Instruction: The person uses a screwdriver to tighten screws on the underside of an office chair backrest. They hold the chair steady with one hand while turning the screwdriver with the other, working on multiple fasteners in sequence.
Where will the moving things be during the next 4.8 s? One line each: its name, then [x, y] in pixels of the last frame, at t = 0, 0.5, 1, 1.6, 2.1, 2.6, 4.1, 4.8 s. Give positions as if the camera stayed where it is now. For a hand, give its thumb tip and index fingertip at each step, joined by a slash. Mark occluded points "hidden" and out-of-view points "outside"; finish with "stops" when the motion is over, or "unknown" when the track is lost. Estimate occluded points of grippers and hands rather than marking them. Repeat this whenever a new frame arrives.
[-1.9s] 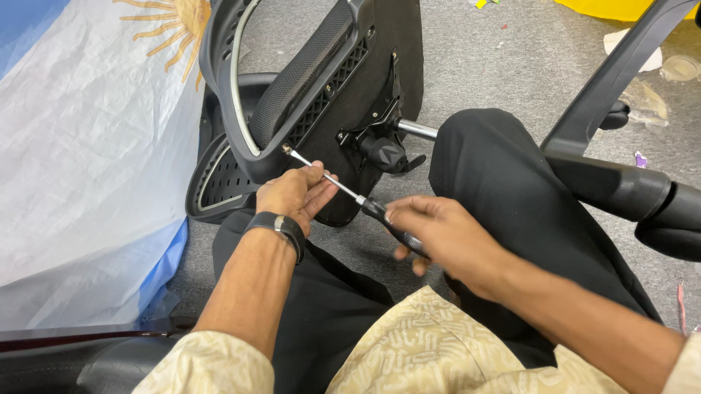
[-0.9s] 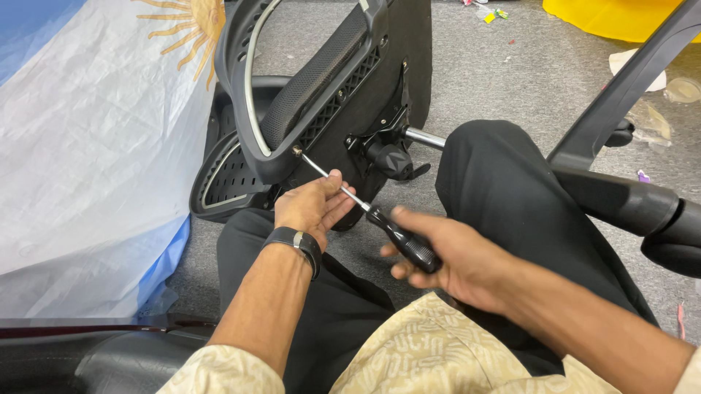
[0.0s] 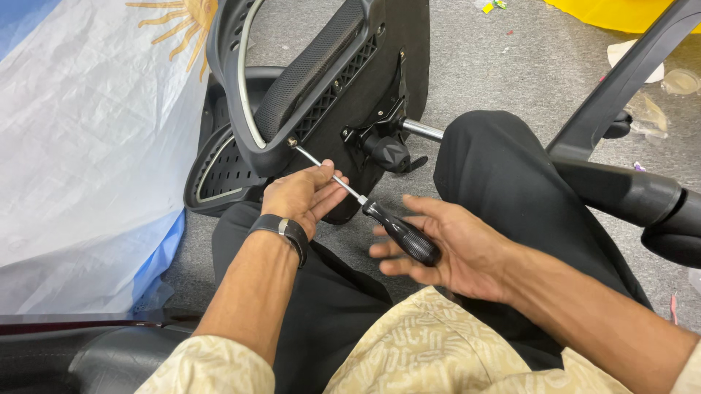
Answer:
right hand: [414, 205]/[391, 240] [385, 239]/[391, 227] [406, 215]/[374, 243] [380, 231]/[382, 220] [397, 225]/[390, 236] [411, 205]/[385, 236] [395, 222]/[388, 222] [405, 205]/[379, 226]

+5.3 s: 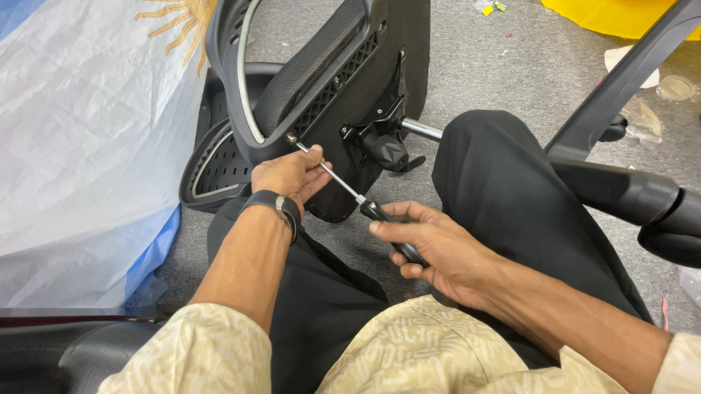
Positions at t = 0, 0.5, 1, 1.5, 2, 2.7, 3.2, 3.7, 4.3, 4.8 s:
black-handled screwdriver: [367, 205] [369, 206] [371, 207] [363, 216] [374, 206] [383, 205] [392, 167] [379, 142] [403, 157] [398, 159]
black office chair: [349, 93] [349, 93] [349, 93] [349, 93] [349, 93] [349, 93] [349, 93] [349, 93] [340, 114] [352, 114]
brass-colored screw: [291, 138] [294, 137] [294, 139] [295, 140] [295, 141] [321, 142] [341, 144] [365, 164] [393, 172] [389, 173]
left hand: [317, 148]/[315, 153] [307, 135]/[305, 144] [292, 135]/[302, 145] [289, 138]/[309, 142] [290, 144]/[313, 137] [295, 140]/[324, 143] [349, 151]/[349, 160] [369, 163]/[366, 170] [317, 124]/[293, 95] [329, 133]/[281, 75]
right hand: [376, 227]/[376, 221] [389, 210]/[376, 228] [383, 221]/[378, 218] [375, 223]/[370, 234] [385, 222]/[379, 211] [396, 218]/[391, 205] [380, 178]/[388, 189] [369, 152]/[371, 175] [390, 183]/[389, 185] [389, 184]/[388, 185]

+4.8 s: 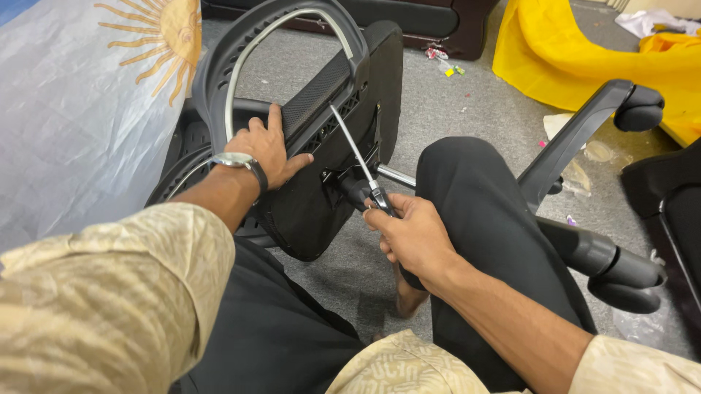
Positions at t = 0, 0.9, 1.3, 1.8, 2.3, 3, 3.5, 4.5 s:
black-handled screwdriver: [376, 192] [337, 185] [348, 176] [375, 181] [384, 198] [385, 180] [385, 171] [381, 174]
left hand: [311, 160]/[269, 103] [310, 188]/[333, 186] [307, 183]/[317, 177] [297, 169]/[309, 158] [344, 151]/[352, 162] [343, 151]/[351, 163] [351, 141]/[353, 157] [344, 141]/[344, 158]
right hand: [366, 214]/[365, 214] [327, 202]/[334, 204] [345, 189]/[346, 195] [382, 187]/[378, 206] [395, 198]/[387, 216] [407, 186]/[403, 197] [412, 172]/[408, 198] [403, 171]/[396, 201]

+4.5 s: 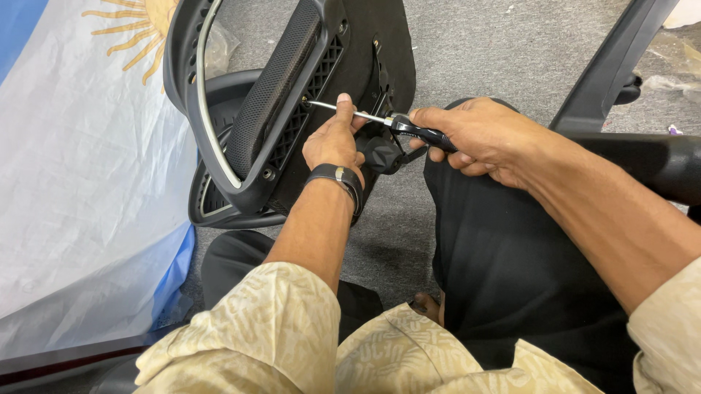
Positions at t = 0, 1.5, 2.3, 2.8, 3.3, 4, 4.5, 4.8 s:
black-handled screwdriver: [395, 123] [394, 129] [394, 131] [392, 132] [394, 129] [390, 136] [388, 128] [390, 136]
left hand: [346, 96]/[355, 114] [374, 106]/[381, 128] [373, 115]/[376, 128] [367, 114]/[371, 125] [362, 108]/[367, 124] [356, 110]/[357, 124] [350, 110]/[352, 120] [350, 114]/[354, 121]
right hand: [416, 116]/[418, 153] [440, 109]/[422, 152] [416, 152]/[421, 136] [426, 128]/[409, 157] [416, 151]/[421, 129] [402, 142]/[399, 152] [399, 144]/[404, 118] [416, 127]/[405, 161]

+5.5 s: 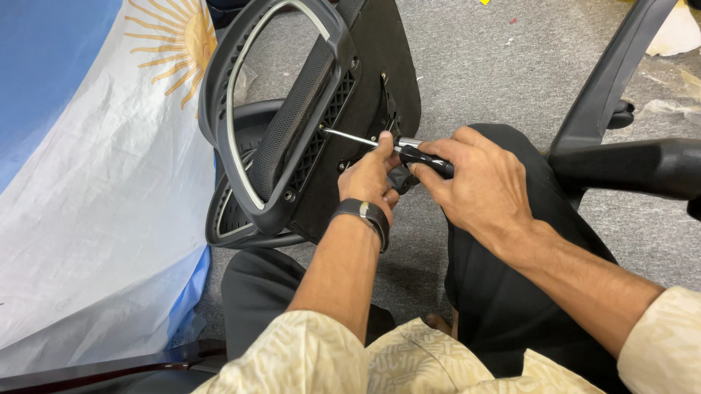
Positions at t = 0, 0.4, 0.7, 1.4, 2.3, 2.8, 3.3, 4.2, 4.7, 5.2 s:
black-handled screwdriver: [400, 151] [401, 150] [400, 151] [402, 148] [402, 149] [403, 148] [400, 141] [412, 137] [409, 135] [406, 135]
left hand: [386, 131]/[392, 150] [385, 135]/[388, 152] [383, 133]/[384, 149] [385, 129]/[387, 149] [381, 131]/[381, 142] [381, 128]/[381, 144] [377, 125]/[379, 138] [392, 121]/[391, 137] [392, 121]/[391, 135] [383, 119]/[381, 136]
right hand: [418, 171]/[423, 150] [423, 161]/[432, 150] [450, 125]/[436, 181] [421, 166]/[430, 150] [428, 154]/[420, 169] [421, 171]/[425, 146] [443, 135]/[435, 167] [474, 101]/[453, 153] [437, 140]/[439, 150] [433, 159]/[439, 128]

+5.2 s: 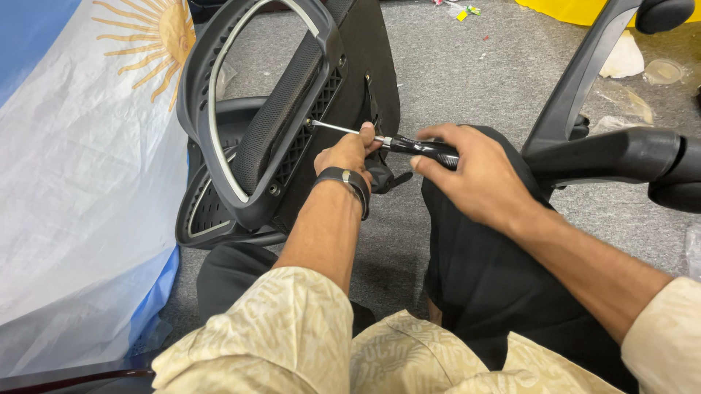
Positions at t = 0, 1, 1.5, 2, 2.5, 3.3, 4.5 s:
left hand: [368, 126]/[364, 142] [382, 126]/[385, 142] [385, 129]/[387, 146] [374, 122]/[376, 142] [370, 127]/[373, 142] [359, 126]/[358, 140] [353, 128]/[343, 139]
right hand: [416, 165]/[422, 137] [417, 158]/[420, 136] [454, 119]/[436, 173] [433, 163]/[434, 145] [468, 113]/[439, 161] [421, 158]/[428, 140] [428, 157]/[441, 138]

